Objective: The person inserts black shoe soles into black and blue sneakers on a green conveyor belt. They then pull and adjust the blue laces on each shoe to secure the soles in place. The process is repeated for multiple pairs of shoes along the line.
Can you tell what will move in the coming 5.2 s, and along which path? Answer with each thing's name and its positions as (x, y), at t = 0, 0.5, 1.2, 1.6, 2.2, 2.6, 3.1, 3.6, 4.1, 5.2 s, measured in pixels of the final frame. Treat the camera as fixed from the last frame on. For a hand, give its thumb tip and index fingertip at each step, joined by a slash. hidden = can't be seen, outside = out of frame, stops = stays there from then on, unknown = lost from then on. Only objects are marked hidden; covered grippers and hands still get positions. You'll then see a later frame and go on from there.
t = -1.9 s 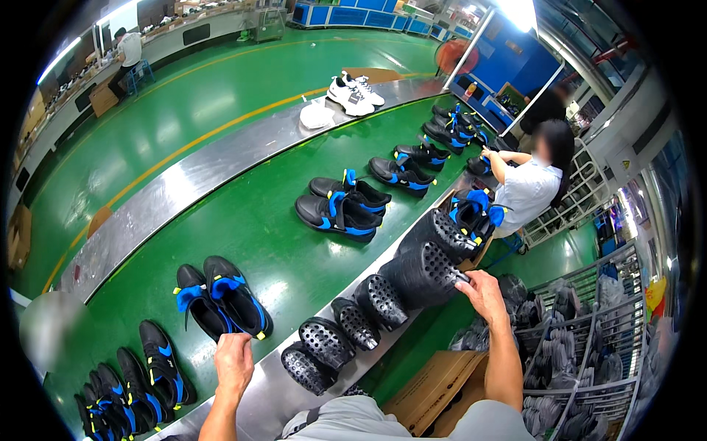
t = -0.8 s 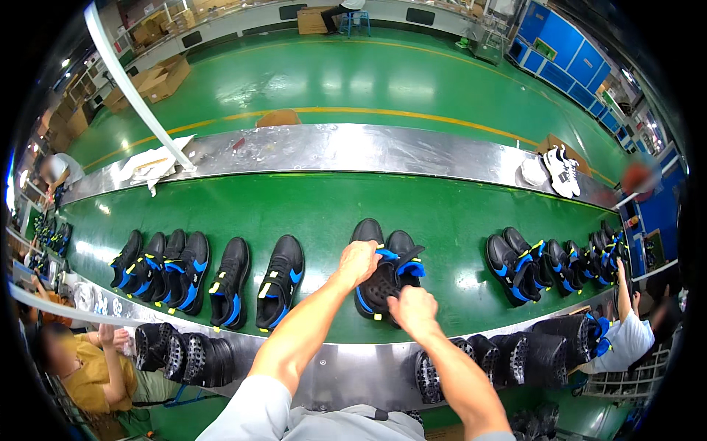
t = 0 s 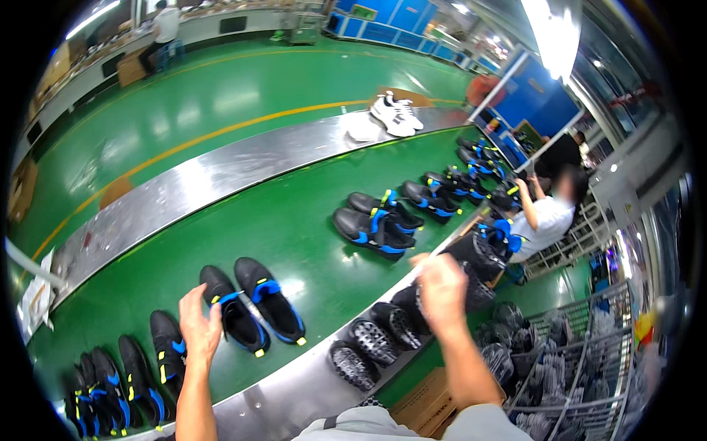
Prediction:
black and blue sneaker: (232, 309) (232, 309) (232, 309) (232, 309) (232, 309) (226, 316) (204, 332) (196, 336) stops
black and blue sneaker: (270, 299) (283, 301) (271, 302) (268, 305) (266, 297) (264, 303) (226, 322) stops
black and blue sneaker: (370, 234) (370, 234) (370, 234) (370, 234) (370, 234) (370, 234) (370, 234) (360, 248) (296, 282) (280, 285)
black and blue sneaker: (386, 212) (386, 212) (386, 212) (386, 212) (386, 212) (386, 212) (386, 212) (375, 221) (323, 268) (312, 264)
black perforated shoe insert: hidden (488, 260) (287, 320) (280, 315) hidden hidden hidden hidden hidden hidden
left hand: (220, 308)/(208, 285) (275, 295)/(276, 284) (260, 294)/(253, 290) (255, 297)/(254, 294) (263, 299)/(264, 294) (261, 345)/(245, 321) (231, 376)/(227, 365) (276, 383)/(275, 376) (285, 370)/(290, 364) (359, 295)/(324, 268)
right hand: (423, 270)/(420, 270) (498, 277)/(508, 271) (301, 323)/(322, 325) (288, 321)/(307, 321) (276, 309)/(279, 310) (284, 313)/(295, 300) (321, 275)/(326, 273) (376, 245)/(383, 234) (328, 279)/(334, 272) (398, 306)/(399, 293)

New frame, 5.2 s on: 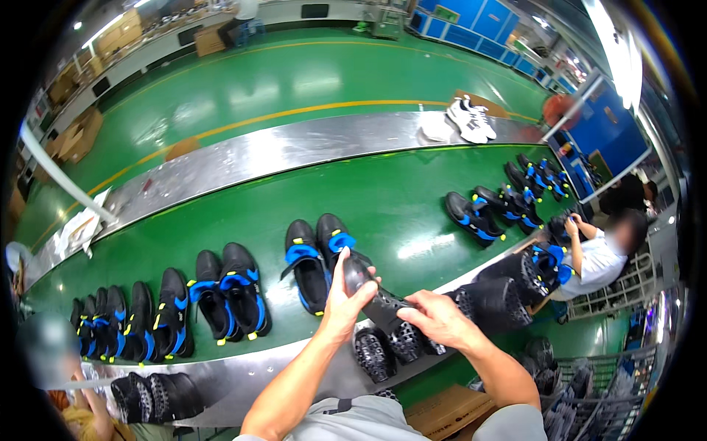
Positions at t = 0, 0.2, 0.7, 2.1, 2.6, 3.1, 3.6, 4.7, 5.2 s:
black and blue sneaker: (307, 266) (307, 266) (307, 266) (307, 266) (307, 266) (292, 268) (292, 270) (289, 275) (284, 277)
black and blue sneaker: (338, 249) (338, 249) (335, 260) (325, 261) stops
black perforated shoe insert: (373, 295) (356, 293) (344, 282) hidden hidden hidden hidden hidden hidden
black perforated shoe insert: hidden hidden hidden (513, 303) (409, 293) (310, 297) (307, 278) hidden hidden
left hand: (370, 289)/(344, 255) (346, 273)/(320, 256) (329, 250)/(332, 228) (355, 259)/(366, 249) (405, 268)/(388, 234) (290, 272)/(276, 265) (296, 264)/(290, 263) (288, 296)/(284, 282) (285, 294)/(283, 281)
right hand: (409, 310)/(415, 297) (367, 306)/(384, 308) (344, 285)/(362, 280) (521, 322)/(532, 314) (425, 311)/(431, 298) (319, 313)/(336, 314) (297, 290)/(308, 286) (301, 283)/(288, 276) (307, 259)/(308, 258)

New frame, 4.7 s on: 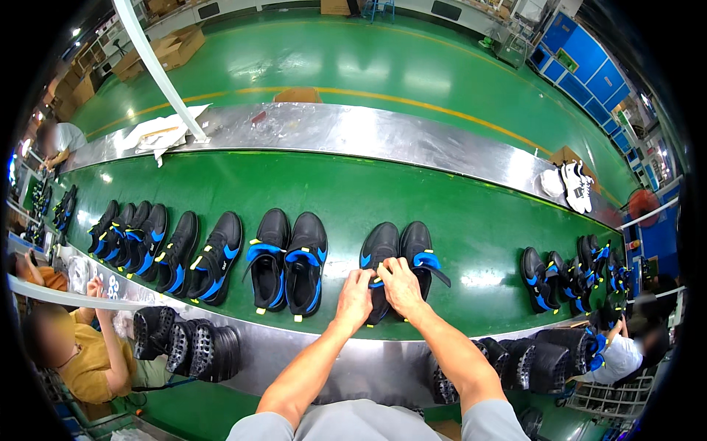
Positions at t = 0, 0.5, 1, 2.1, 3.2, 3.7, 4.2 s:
black and blue sneaker: (378, 270) (373, 271) (363, 274) (355, 286) (346, 342) (351, 360) (351, 366)
left hand: (368, 291)/(373, 276) (369, 289)/(374, 276) (367, 300)/(366, 294) (336, 308)/(334, 287) (318, 338)/(339, 318) (317, 346)/(345, 333) (319, 349)/(339, 340)
right hand: (388, 283)/(379, 272) (406, 264)/(404, 261) (399, 262)/(401, 266) (365, 285)/(365, 270) (354, 346)/(355, 339) (348, 343)/(355, 340) (339, 349)/(345, 347)

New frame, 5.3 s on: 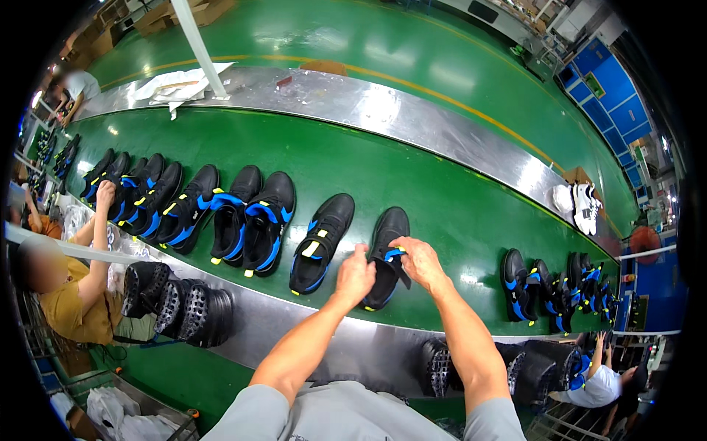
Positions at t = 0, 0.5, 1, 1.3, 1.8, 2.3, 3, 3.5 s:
left hand: (373, 265)/(364, 249) (373, 254)/(367, 266) (386, 282)/(376, 264) (374, 273)/(367, 264) (357, 270)/(358, 259) (361, 282)/(357, 269) (364, 280)/(362, 276) (378, 290)/(390, 274)
right hand: (405, 258)/(394, 245) (396, 264)/(403, 262) (391, 277)/(396, 262) (380, 275)/(383, 265) (385, 277)/(384, 264) (394, 286)/(385, 274) (389, 282)/(380, 269) (372, 294)/(387, 288)

